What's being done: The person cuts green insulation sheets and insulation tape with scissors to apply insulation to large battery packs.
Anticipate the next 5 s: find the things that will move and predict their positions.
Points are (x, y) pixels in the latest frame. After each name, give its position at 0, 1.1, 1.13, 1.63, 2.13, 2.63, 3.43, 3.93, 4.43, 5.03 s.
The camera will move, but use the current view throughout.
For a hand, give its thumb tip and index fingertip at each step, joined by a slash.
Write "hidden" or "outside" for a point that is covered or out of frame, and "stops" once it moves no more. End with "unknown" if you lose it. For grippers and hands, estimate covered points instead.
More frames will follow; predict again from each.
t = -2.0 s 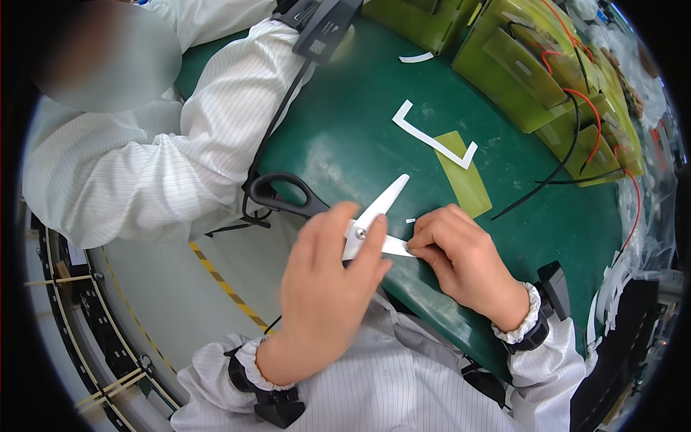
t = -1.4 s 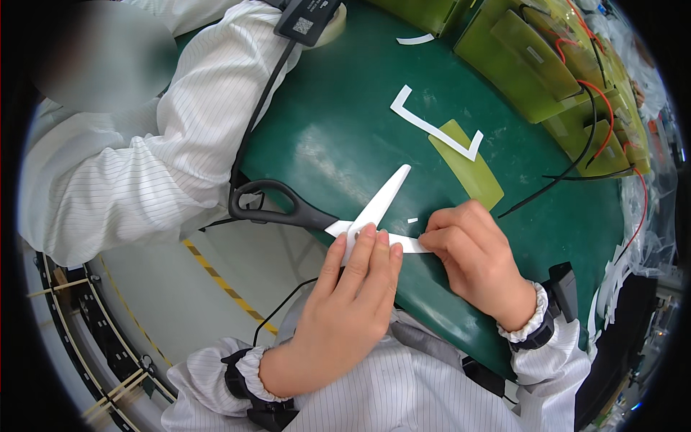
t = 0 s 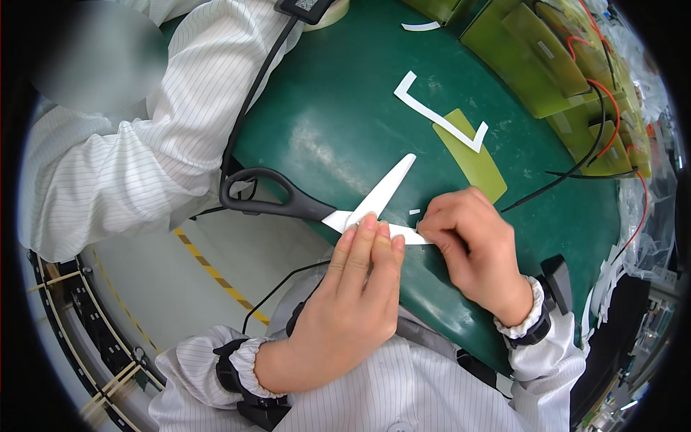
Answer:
black-handled scissors with white blades: (356, 224) (358, 223) (358, 222) (355, 222) (357, 220) (359, 223) (277, 228) (369, 196) (378, 196) (388, 224)
small dark wad of tape: hidden (427, 224) (428, 223) (441, 214) (482, 180) (511, 156) (537, 165) (559, 173) stops
left hand: (375, 277)/(390, 239) (378, 275)/(395, 239) (377, 275)/(394, 239) (375, 276)/(392, 240) (375, 272)/(394, 239) (344, 279)/(385, 242) (254, 309)/(191, 179) (344, 272)/(267, 142) (378, 257)/(333, 156) (370, 258)/(375, 200)
right hand: (433, 233)/(434, 227) (438, 227)/(441, 225) (440, 228)/(443, 225) (444, 227)/(448, 217) (484, 186)/(486, 176) (501, 167)/(516, 147) (520, 154)/(523, 159) (464, 287)/(374, 260) (422, 312)/(388, 312) (461, 301)/(416, 317)

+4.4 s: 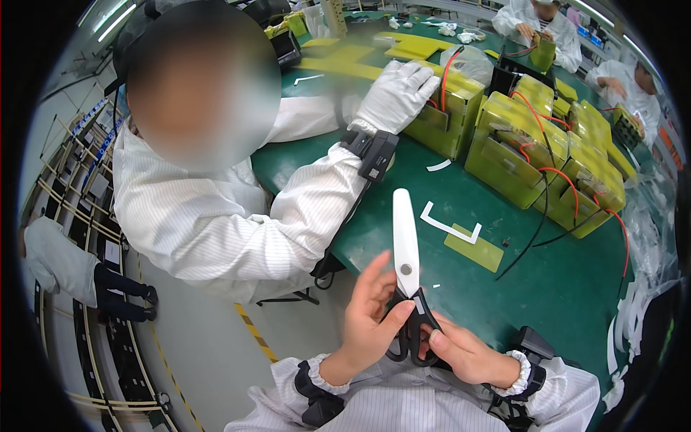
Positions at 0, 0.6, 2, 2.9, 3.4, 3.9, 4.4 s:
black-handled scissors with white blades: (407, 271) (413, 287) (399, 300) (519, 303) (526, 296) (530, 313) (524, 314)
white U-shaped strip: (447, 228) (447, 228) (447, 228) (447, 229) (452, 226) (458, 257) (456, 269)
left hand: (408, 302)/(385, 252) (403, 303)/(407, 276) (375, 263)/(392, 273) (420, 205)/(410, 209) (425, 214)/(419, 213) (419, 227)/(414, 227) (424, 238)/(420, 236)
right hand: (432, 332)/(416, 343) (457, 327)/(435, 348) (466, 351)/(416, 328) (569, 365)/(502, 312) (567, 344)/(508, 306) (547, 376)/(524, 312) (527, 370)/(524, 316)

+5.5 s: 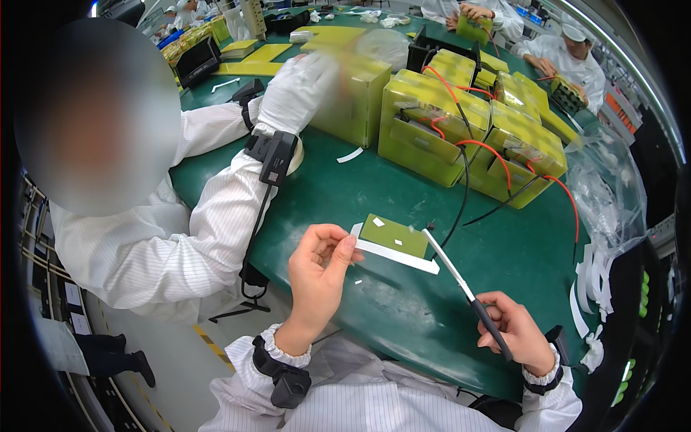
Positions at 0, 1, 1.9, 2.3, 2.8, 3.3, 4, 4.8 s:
black-handled scissors with white blades: (470, 295) (593, 345) (551, 357) (538, 361) (536, 355) (533, 351) (534, 350) (540, 348)
white U-shaped strip: (394, 256) (588, 309) hidden hidden hidden hidden hidden hidden
small green insulation sheet: (394, 237) (394, 237) (394, 237) (394, 237) (399, 238) (403, 249) (397, 188) (418, 279)
short curved white strip: (350, 156) (350, 156) (353, 154) (383, 179) (409, 208) (409, 208) (409, 208) (427, 278)
left hand: (352, 238)/(347, 236) (585, 277)/(579, 276) (362, 192)/(366, 169) (377, 198)/(379, 175) (375, 237)/(374, 215) (379, 263)/(379, 234) (368, 185)/(370, 182) (405, 295)/(399, 285)
right hand: (472, 351)/(475, 305) (588, 370)/(577, 352) (537, 401)/(554, 356) (524, 408)/(542, 360) (519, 403)/(541, 357) (517, 398)/(540, 354) (520, 397)/(540, 354) (526, 399)/(547, 351)

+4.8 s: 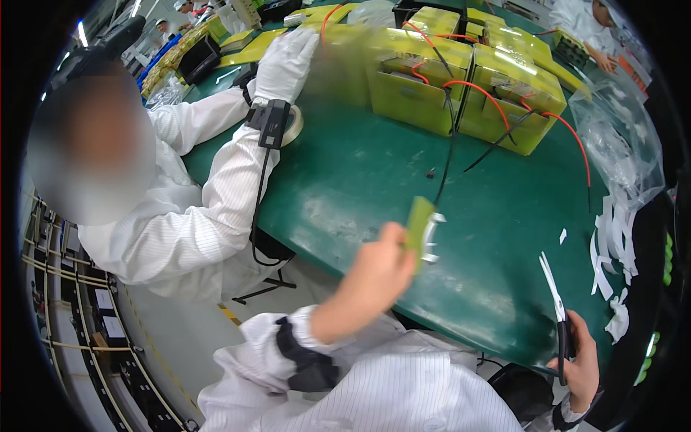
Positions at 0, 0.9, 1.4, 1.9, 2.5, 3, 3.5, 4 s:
black-handled scissors with white blades: (559, 310) (583, 316) (596, 297) (565, 291) (510, 273) (503, 269) stops
small green insulation sheet: (418, 230) (548, 266) (531, 266) (397, 221) (344, 173) (342, 170) stops
left hand: (408, 249)/(402, 240) (534, 274)/(527, 268) (519, 279)/(512, 273) (381, 243)/(374, 236) (331, 185)/(328, 179) (329, 180)/(327, 172) (322, 183)/(324, 174) (318, 179)/(317, 171)
right hand: (543, 368)/(568, 314) (554, 363)/(581, 315) (572, 329)/(593, 307) (560, 330)/(578, 303) (503, 319)/(526, 286) (446, 190)/(446, 177) (601, 256)/(603, 247) (627, 243)/(630, 229)

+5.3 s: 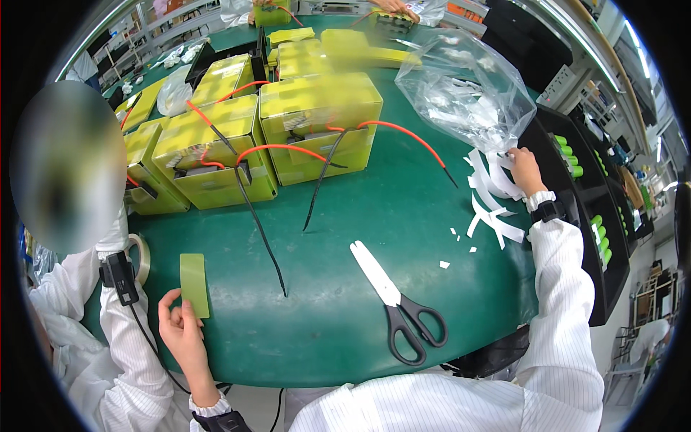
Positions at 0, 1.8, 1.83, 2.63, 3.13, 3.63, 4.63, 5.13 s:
bunch of white backing strips: (493, 194) (488, 194) (492, 194) (500, 191) (509, 187) stops
right hand: (515, 161)/(509, 153) (491, 188)/(500, 168) (488, 194)/(498, 170) (487, 233)/(489, 202) (456, 220)/(460, 184) (464, 239)/(466, 232) (402, 303)/(395, 277) (397, 312)/(393, 270)

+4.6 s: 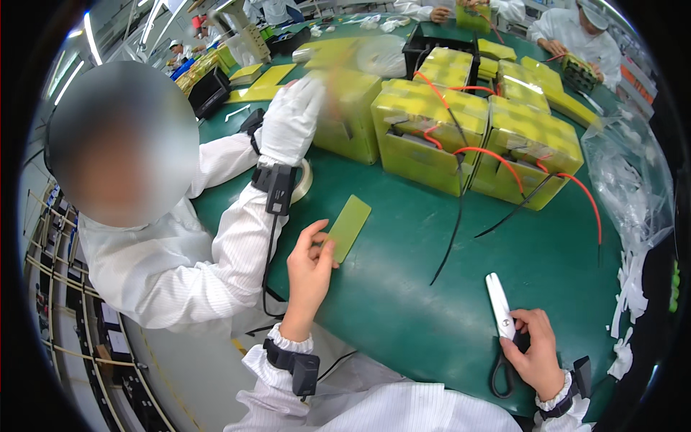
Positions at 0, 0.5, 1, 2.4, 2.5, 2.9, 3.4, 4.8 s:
right hand: (505, 342)/(514, 317) (496, 348)/(517, 311) (500, 345)/(521, 303) unknown

